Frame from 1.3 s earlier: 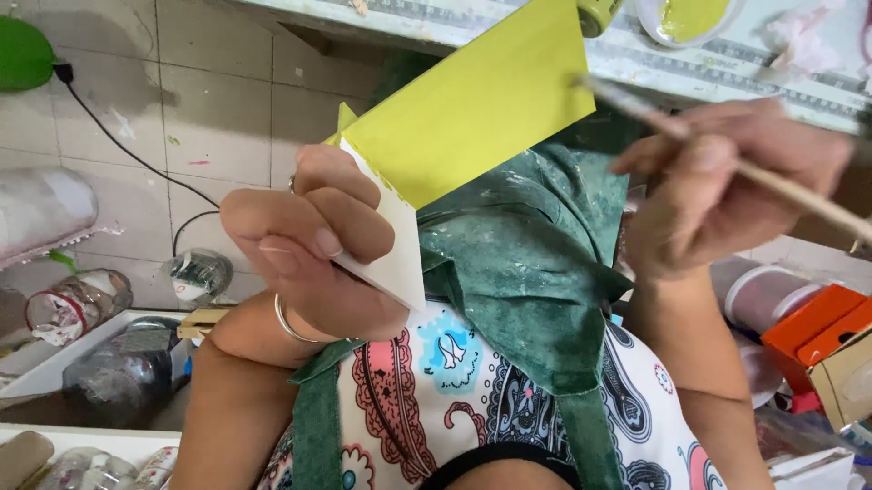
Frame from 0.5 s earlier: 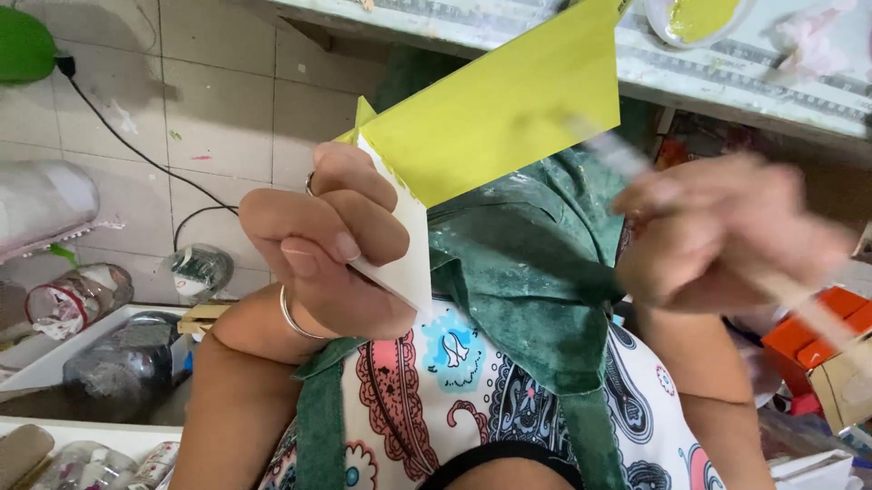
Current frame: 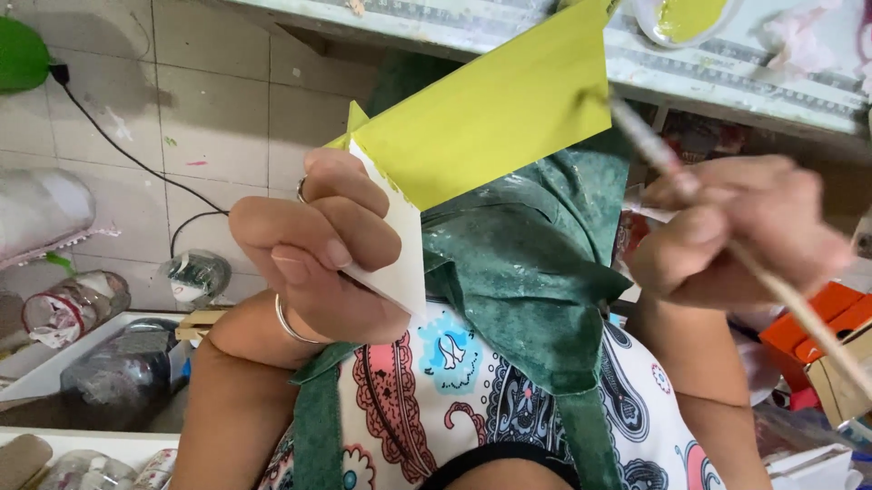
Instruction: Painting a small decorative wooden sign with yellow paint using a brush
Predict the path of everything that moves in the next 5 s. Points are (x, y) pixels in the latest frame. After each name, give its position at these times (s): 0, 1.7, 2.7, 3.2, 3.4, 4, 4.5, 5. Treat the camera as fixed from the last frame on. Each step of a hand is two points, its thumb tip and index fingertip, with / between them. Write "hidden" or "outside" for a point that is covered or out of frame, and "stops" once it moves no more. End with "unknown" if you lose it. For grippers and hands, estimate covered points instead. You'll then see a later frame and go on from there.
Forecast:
yellow and white decorative wooden sign: (456, 129) (475, 149) (449, 148) (414, 143) (402, 139) (422, 133) (420, 143) (443, 139)
long wooden paintbrush: (743, 256) (579, 301) (589, 296) (552, 348) (593, 324) (602, 310) (608, 247) (582, 258)
left hand: (296, 240)/(330, 250) (327, 264)/(368, 273) (269, 202)/(318, 211) (236, 194)/(296, 198) (237, 205)/(295, 208) (280, 227)/(344, 238) (284, 215)/(345, 229) (292, 220)/(351, 234)
right hand: (726, 195)/(694, 218) (515, 230)/(514, 258) (526, 255)/(529, 241) (484, 310)/(489, 288) (537, 287)/(546, 275) (529, 263)/(526, 268) (543, 217)/(537, 217) (495, 220)/(488, 225)

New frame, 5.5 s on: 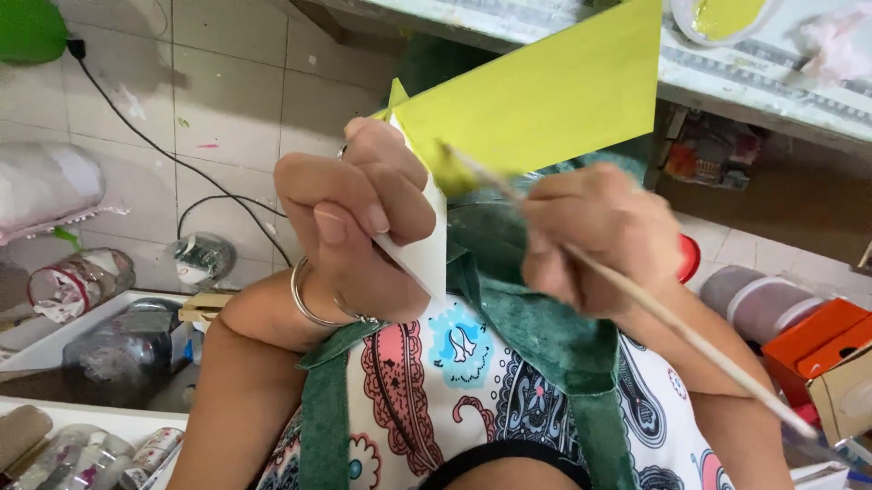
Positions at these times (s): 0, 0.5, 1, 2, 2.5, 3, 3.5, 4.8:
long wooden paintbrush: (627, 286) (599, 306) (675, 294) outside outside (755, 265) (801, 209) outside
left hand: (333, 207)/(371, 213) (318, 206)/(355, 212) (302, 212)/(351, 215) (316, 197)/(337, 203) (300, 201)/(339, 203) (307, 209)/(341, 207) (305, 203)/(344, 206) (337, 215)/(335, 206)
right hand: (540, 223)/(532, 242) (538, 249)/(531, 244) (594, 230)/(600, 253) outside/(835, 71) outside/(857, 43) (697, 204)/(671, 219) (753, 179)/(756, 189) outside/(839, 60)

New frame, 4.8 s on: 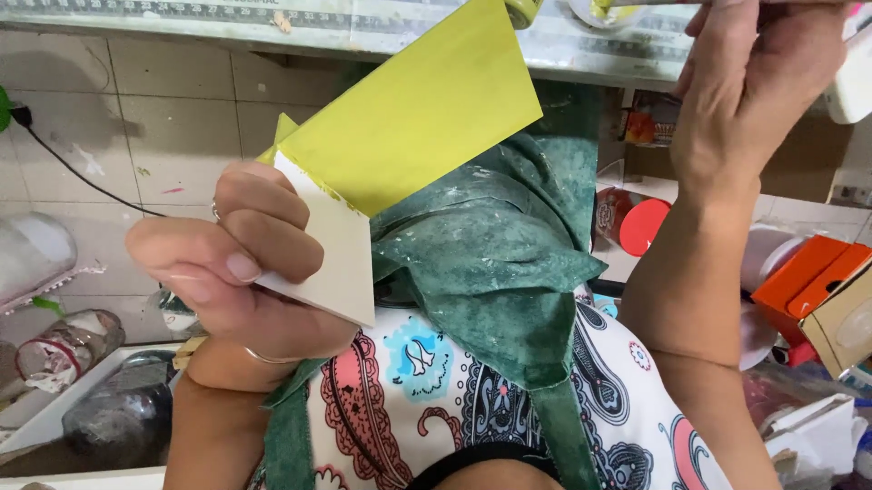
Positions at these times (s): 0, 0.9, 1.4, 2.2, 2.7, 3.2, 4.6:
yellow and white decorative wooden sign: (391, 133) (373, 131) (379, 134) (385, 146) (388, 145) (377, 143) (372, 140)
long wooden paintbrush: (763, 1) (672, 216) (680, 202) (692, 171) (702, 163) (713, 194) (714, 228)
left hand: (224, 271)/(233, 258) (186, 269)/(238, 261) (192, 269)/(247, 262) (207, 270)/(261, 265) (210, 264)/(273, 265) (201, 268)/(257, 264) (176, 273)/(237, 265)
right hand: outside/(725, 27) (626, 191)/(606, 197) (626, 156)/(624, 167) (619, 139)/(601, 158) (650, 124)/(628, 144) (668, 158)/(661, 159) (671, 180)/(662, 199)

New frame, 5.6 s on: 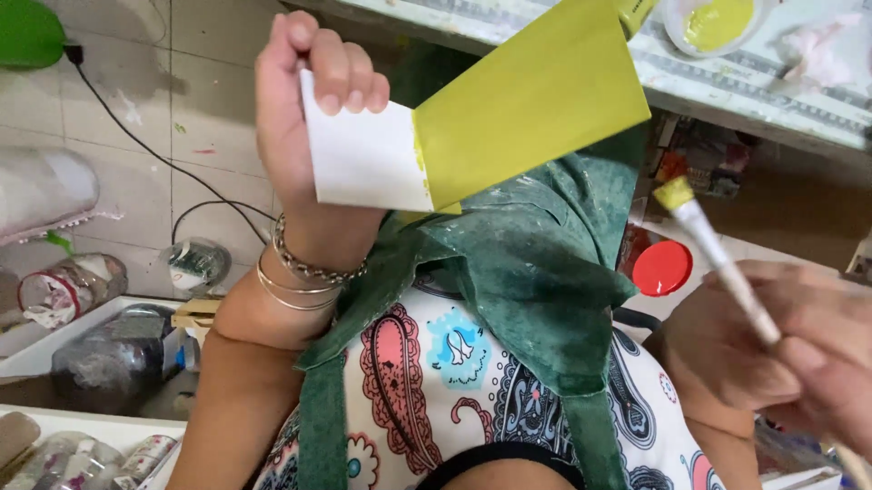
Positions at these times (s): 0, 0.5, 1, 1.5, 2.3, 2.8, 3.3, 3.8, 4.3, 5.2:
yellow and white decorative wooden sign: (490, 120) (495, 112) (457, 104) (458, 121) (454, 58) (491, 122) (508, 148) (533, 140) (546, 156) (464, 54)
long wooden paintbrush: (770, 333) (804, 353) (718, 244) (621, 155) (791, 145) (771, 183) (787, 161) (743, 282) (758, 289) (604, 280)
left hand: (285, 33)/(310, 50) (314, 30)/(322, 46) (324, 11)/(319, 48) (337, 18)/(328, 47) (463, 111)/(469, 79) (413, 117)/(471, 133) (493, 82)/(493, 25) (499, 72)/(499, 38) (505, 73)/(502, 51) (470, 107)/(473, 69)
right hand: (777, 335)/(734, 311) (777, 390)/(743, 362) (635, 238)/(658, 201) (468, 233)/(544, 171) (588, 218)/(688, 198) (582, 204)/(657, 213) (791, 254)/(838, 143) (682, 222)/(657, 217) (654, 213)/(677, 197) (582, 246)/(588, 247)

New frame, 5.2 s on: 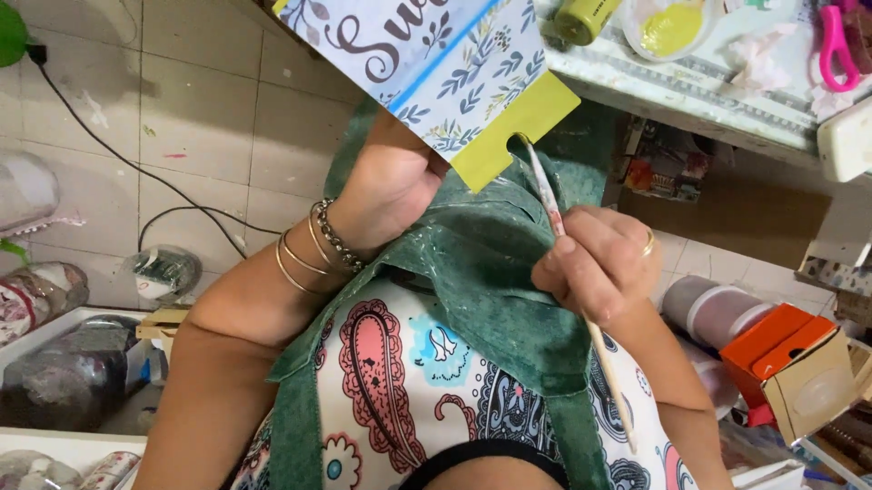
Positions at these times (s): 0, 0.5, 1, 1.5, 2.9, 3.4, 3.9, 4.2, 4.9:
yellow and white decorative wooden sign: (443, 68) (438, 69) (437, 73) (435, 69) (446, 59) (380, 95) (363, 58) (402, 64) (420, 67)
long wooden paintbrush: (575, 279) (661, 280) (644, 308) (656, 293) (693, 246) (842, 91) (790, 157) (758, 198) (683, 294)
left hand: (449, 119)/(451, 82) (453, 106)/(466, 86) (445, 109)/(461, 95) (448, 105)/(462, 91) (457, 102)/(477, 89) (435, 150)/(436, 147) (422, 117)/(444, 85) (442, 146)/(465, 104) (447, 104)/(469, 92)
right hand: (555, 248)/(561, 249) (619, 231)/(621, 235) (595, 261)/(596, 262) (604, 247)/(606, 263) (646, 202)/(654, 217) outside/(825, 101) (808, 43)/(776, 59) (788, 150)/(735, 167) (640, 208)/(631, 222)

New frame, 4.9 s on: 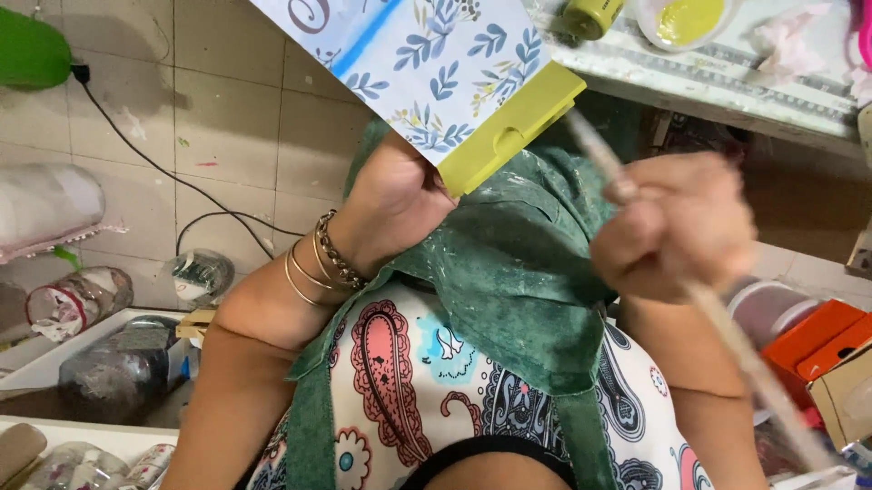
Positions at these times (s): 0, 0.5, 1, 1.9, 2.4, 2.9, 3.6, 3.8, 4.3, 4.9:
yellow and white decorative wooden sign: (422, 68) (425, 64) (421, 69) (403, 39) (507, 6) (555, 67) (557, 147) (587, 104) (661, 55) (717, 151)
long wooden paintbrush: (695, 293) (724, 259) (680, 312) (760, 314) (832, 389) (729, 435) (776, 265) (773, 196) (811, 118) outside
left hand: (450, 104)/(473, 90) (455, 114)/(471, 110) (450, 110)/(474, 99) (441, 106)/(445, 80) (428, 83)/(422, 39) (454, 101)/(427, 89) (494, 173)/(531, 147) (490, 129)/(474, 103) (497, 103)/outside (554, 249)/(505, 22)
right hand: (648, 203)/(639, 218) (674, 186)/(689, 200) (616, 246)/(648, 256) (756, 325)/(689, 285) (834, 350)/outside (592, 317)/(684, 411) (592, 209)/(589, 200) (707, 142)/(703, 145) (762, 79)/(798, 97) (724, 116)/(710, 54)

